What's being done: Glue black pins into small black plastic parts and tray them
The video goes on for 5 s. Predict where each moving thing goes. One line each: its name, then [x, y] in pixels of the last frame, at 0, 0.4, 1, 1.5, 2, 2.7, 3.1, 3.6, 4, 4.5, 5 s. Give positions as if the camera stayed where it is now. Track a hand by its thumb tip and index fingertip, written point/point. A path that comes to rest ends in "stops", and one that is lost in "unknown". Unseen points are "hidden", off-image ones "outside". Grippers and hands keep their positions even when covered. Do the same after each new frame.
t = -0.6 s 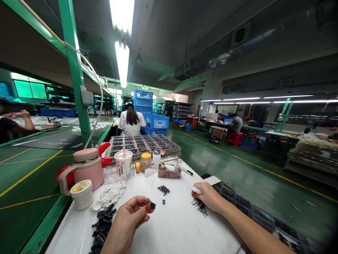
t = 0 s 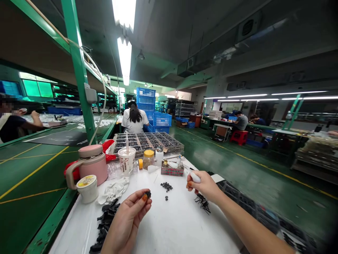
small white glue bottle: [196, 178] [167, 183] [172, 189] [171, 193] [172, 196] [176, 194] [176, 195] [176, 196] [176, 196] [171, 197] [170, 188]
small black plastic part: [148, 195] [146, 193] [152, 199] [153, 201] [152, 201] [154, 203] stops
thin black pin: hidden hidden [157, 192] [158, 194] [158, 196] [161, 194] [161, 196] [161, 198] [161, 199] hidden hidden
left hand: [147, 197]/[147, 190] [148, 193]/[149, 190] [155, 199]/[155, 197] [155, 201]/[156, 198] [155, 202]/[155, 199] [158, 203]/[156, 203] [158, 203]/[157, 204] [158, 203]/[156, 202] [158, 203]/[157, 203] [160, 204]/[157, 203] [157, 203]/[154, 202]
right hand: [188, 184]/[188, 183] [156, 189]/[158, 188] [159, 190]/[160, 191] [160, 194]/[160, 194] [163, 197]/[162, 197] [167, 193]/[165, 194] [167, 196]/[165, 196] [166, 198]/[165, 198] [167, 197]/[165, 196] [166, 199]/[162, 200] [160, 197]/[160, 193]

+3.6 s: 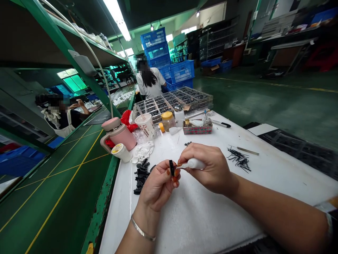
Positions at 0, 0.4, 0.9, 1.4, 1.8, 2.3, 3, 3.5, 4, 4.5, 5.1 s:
small white glue bottle: [196, 164] [196, 163] [191, 162] [189, 152] [192, 141] [196, 139] [194, 141] [194, 141] [196, 139] [187, 153] [194, 147]
small black plastic part: [172, 168] [173, 169] [176, 168] [175, 166] [168, 160] [168, 162] [169, 163] [168, 162] [169, 162] [171, 160] [180, 151]
left hand: [175, 169]/[174, 166] [176, 169]/[176, 168] [179, 169]/[177, 166] [176, 167]/[174, 166] [171, 163]/[169, 160] [171, 165]/[170, 163] [171, 165]/[170, 163] [172, 166]/[170, 163] [172, 165]/[170, 163] [171, 163]/[167, 160] [146, 155]/[143, 154]
right hand: [183, 165]/[180, 166] [184, 164]/[180, 165] [186, 163]/[180, 166] [178, 162]/[179, 157] [187, 141]/[188, 138] [188, 142]/[191, 142] [186, 145]/[190, 144] [186, 145]/[190, 145] [189, 140]/[192, 141] [175, 163]/[179, 155] [180, 150]/[185, 156]

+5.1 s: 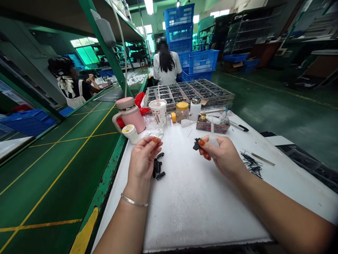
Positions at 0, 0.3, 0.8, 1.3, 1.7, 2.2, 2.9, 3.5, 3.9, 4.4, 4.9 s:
small white glue bottle: [214, 143] [236, 127] [236, 129] [236, 132] [233, 134] [227, 145] [222, 149] [222, 151] [222, 152] [220, 152] [222, 138]
small black plastic part: [197, 144] [216, 130] [217, 131] [219, 132] [216, 135] [209, 150] [207, 155] [206, 155] [206, 155] [205, 155] [214, 147]
left hand: [160, 140]/[156, 139] [162, 140]/[159, 140] [190, 151]/[194, 153] [199, 151]/[205, 155] [201, 146]/[202, 146] [200, 147]/[196, 147] [200, 148]/[199, 148] [196, 146]/[197, 147] [198, 148]/[200, 149] stops
right hand: [198, 142]/[201, 149] [217, 125]/[218, 132] [220, 128]/[222, 137] [220, 130]/[223, 139] [217, 133]/[220, 142] [209, 147]/[215, 155] [206, 151]/[212, 160] [207, 152]/[212, 160] [209, 154]/[217, 160] [208, 154]/[214, 160] [215, 144]/[217, 150]

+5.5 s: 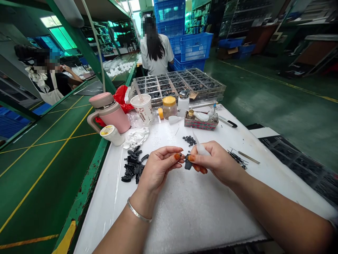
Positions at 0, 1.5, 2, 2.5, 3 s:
small black plastic part: [188, 162] [187, 161] [184, 152] stops
right hand: [187, 159]/[194, 166] [185, 158]/[193, 165] [185, 152]/[190, 158] [186, 151]/[185, 150] [187, 153]/[182, 148]

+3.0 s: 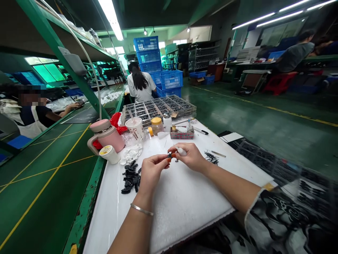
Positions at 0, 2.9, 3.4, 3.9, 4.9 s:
small white glue bottle: [181, 151] hidden [293, 190] [299, 145] [218, 154]

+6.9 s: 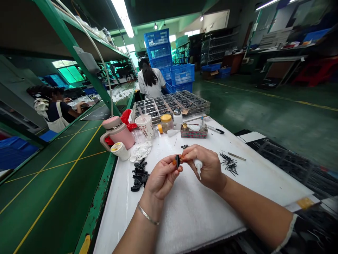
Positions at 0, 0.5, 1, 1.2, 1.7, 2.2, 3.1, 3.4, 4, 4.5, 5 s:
small white glue bottle: [198, 164] [195, 166] [201, 144] [197, 150] [200, 146] [196, 151] [193, 149] [193, 151] [198, 149] stops
small black plastic part: [178, 161] [178, 162] [175, 157] [176, 157] [174, 157] [175, 157] [172, 157] [168, 158] stops
left hand: [179, 163]/[180, 157] [179, 163]/[180, 158] [176, 158]/[175, 156] [176, 157]/[174, 156] [175, 156]/[170, 153] [176, 157]/[173, 156] [176, 159]/[169, 148] [172, 160]/[168, 147] [170, 161]/[166, 143] stops
right hand: [185, 160]/[184, 163] [185, 161]/[182, 164] [188, 149]/[190, 145] [184, 154]/[187, 153] [188, 149]/[189, 141] [184, 155]/[185, 157] [186, 152]/[181, 145] [187, 152]/[190, 146] [189, 154]/[192, 148] stops

